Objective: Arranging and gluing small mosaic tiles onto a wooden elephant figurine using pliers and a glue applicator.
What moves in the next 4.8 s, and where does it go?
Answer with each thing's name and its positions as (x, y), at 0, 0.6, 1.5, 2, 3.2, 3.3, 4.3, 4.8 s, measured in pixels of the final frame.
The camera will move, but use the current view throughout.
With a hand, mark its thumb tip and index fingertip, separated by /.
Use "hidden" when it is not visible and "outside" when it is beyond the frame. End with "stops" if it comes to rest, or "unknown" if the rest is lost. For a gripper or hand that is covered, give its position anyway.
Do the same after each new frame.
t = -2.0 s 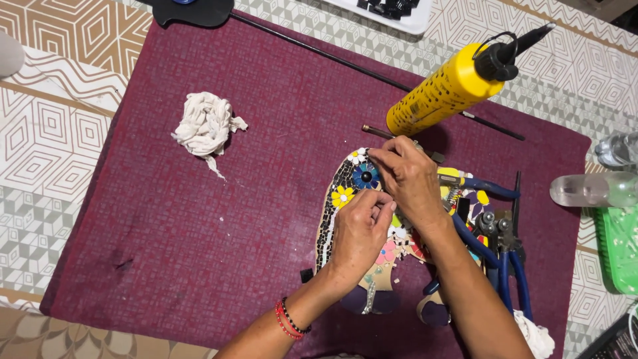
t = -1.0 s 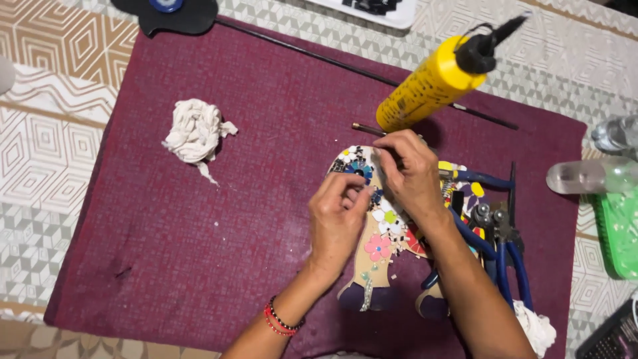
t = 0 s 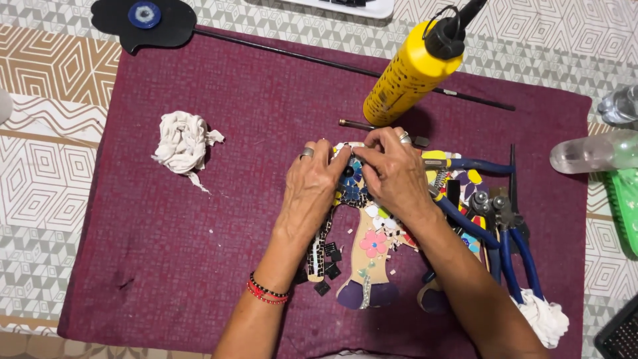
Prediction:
left hand: (332, 163)/(348, 153) (333, 162)/(346, 152) (325, 165)/(339, 148) (323, 170)/(334, 152) (335, 154)/(332, 158) (337, 154)/(332, 156) (348, 159)/(352, 149) (350, 159)/(356, 151)

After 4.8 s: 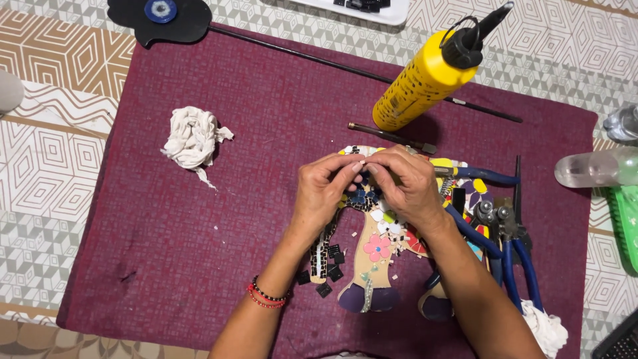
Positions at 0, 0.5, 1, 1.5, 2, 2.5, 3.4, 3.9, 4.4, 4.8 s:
tiny black mosaic tile: (364, 165) (362, 163) (361, 162) (368, 151) (363, 156) stops
left hand: (359, 165)/(365, 157) (361, 164)/(365, 157) (358, 163)/(362, 157) (328, 160)/(333, 135) (332, 167)/(336, 140) (335, 171)/(340, 142) (336, 171)/(344, 145) stops

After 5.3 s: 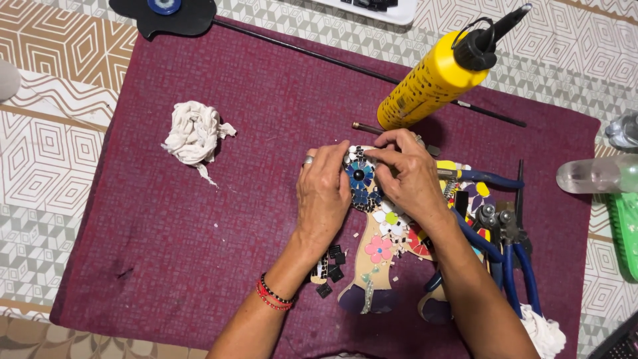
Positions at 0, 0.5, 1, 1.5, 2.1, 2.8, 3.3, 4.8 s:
left hand: (339, 172)/(348, 143) (340, 170)/(337, 128) (350, 175)/(348, 128) (343, 175)/(352, 135) (342, 179)/(358, 137) (346, 177)/(347, 127) (363, 183)/(374, 146) (513, 280)/(513, 275)
right hand: (379, 163)/(366, 155) (380, 161)/(364, 155) (385, 161)/(370, 152) (388, 165)/(376, 149) (395, 164)/(379, 145) (392, 167)/(396, 110) (391, 167)/(381, 143) (513, 292)/(515, 287)

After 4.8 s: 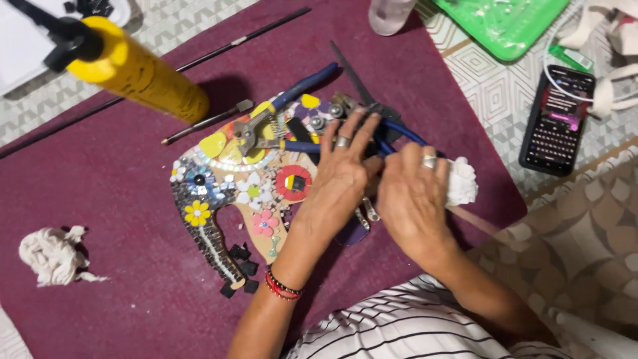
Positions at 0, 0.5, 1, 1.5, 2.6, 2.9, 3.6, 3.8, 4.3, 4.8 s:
thin wooden skewer: (480, 223) (338, 125) (252, 86) (268, 125) (263, 135) (263, 132) (292, 180) (286, 187) (293, 193) (282, 192)
left hand: (380, 168)/(380, 162) (241, 183)/(247, 167) (175, 195)/(118, 178) (191, 190)/(120, 173) (196, 199)/(127, 174) (196, 199)/(127, 174) (213, 201)/(173, 162) (203, 199)/(154, 168) (218, 197)/(172, 164) (235, 195)/(193, 160)
right hand: (393, 175)/(393, 169) (299, 208)/(292, 211) (190, 150)/(190, 142) (208, 155)/(206, 147) (200, 157)/(200, 154) (201, 155)/(201, 152) (245, 175)/(235, 169) (238, 178)/(260, 177) (248, 182)/(272, 185) (253, 179)/(263, 186)

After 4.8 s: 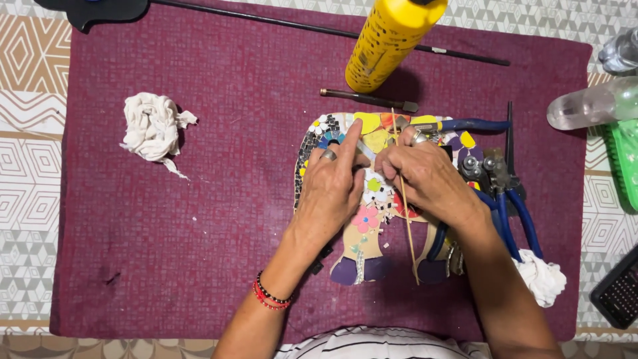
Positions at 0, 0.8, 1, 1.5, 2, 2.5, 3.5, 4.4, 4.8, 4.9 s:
thin wooden skewer: (406, 197) (427, 197) (427, 195) (414, 181) (419, 173) (415, 183) (402, 188) (393, 192) (396, 166) (385, 155)
tiny black mosaic tile: hidden (383, 170) (377, 167) (373, 168) (378, 162) (376, 163) (366, 163) (361, 166) (364, 145) (353, 132)
left hand: (358, 173)/(359, 122) (378, 176)/(362, 118) (371, 173)/(354, 118) (369, 168)/(349, 122) (369, 167)/(336, 117) (371, 167)/(338, 122) (364, 167)/(341, 132) (356, 174)/(344, 142) (331, 155)/(322, 131) (312, 152)/(307, 121)
right hand: (382, 169)/(391, 181) (387, 163)/(411, 170) (388, 164)/(412, 170) (381, 171)/(418, 169) (383, 163)/(420, 169) (382, 165)/(418, 176) (370, 165)/(401, 183) (363, 168)/(391, 186) (367, 147)/(394, 165) (355, 134)/(384, 148)

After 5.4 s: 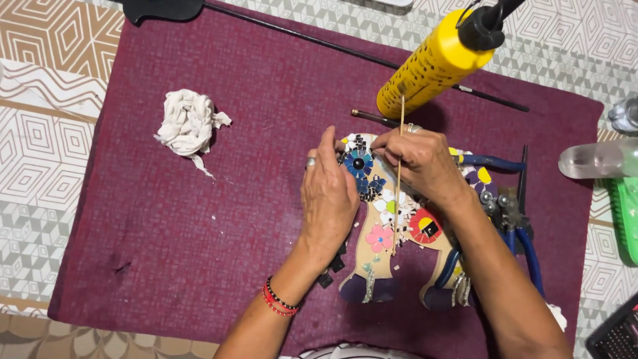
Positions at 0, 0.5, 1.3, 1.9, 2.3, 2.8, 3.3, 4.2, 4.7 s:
thin wooden skewer: (399, 177) (397, 178) (398, 178) (400, 176) (398, 181) (401, 180) (395, 175) (405, 179) (463, 226)
tiny black mosaic tile: (372, 151) (369, 149) (369, 150) (370, 150) (369, 154) (371, 150) (372, 151) (376, 150) (420, 189)
left hand: (338, 172)/(328, 129) (338, 172)/(326, 127) (338, 172)/(326, 127) (338, 172)/(327, 127) (340, 172)/(328, 128) (340, 171)/(328, 128) (340, 172)/(329, 126) (341, 170)/(334, 127) (392, 188)/(409, 157)
right hand: (370, 151)/(397, 164) (370, 156)/(394, 168) (374, 161)/(394, 168) (376, 159)/(398, 168) (370, 164)/(394, 170) (374, 153)/(401, 168) (370, 150)/(392, 161) (376, 147)/(404, 163) (424, 190)/(457, 207)

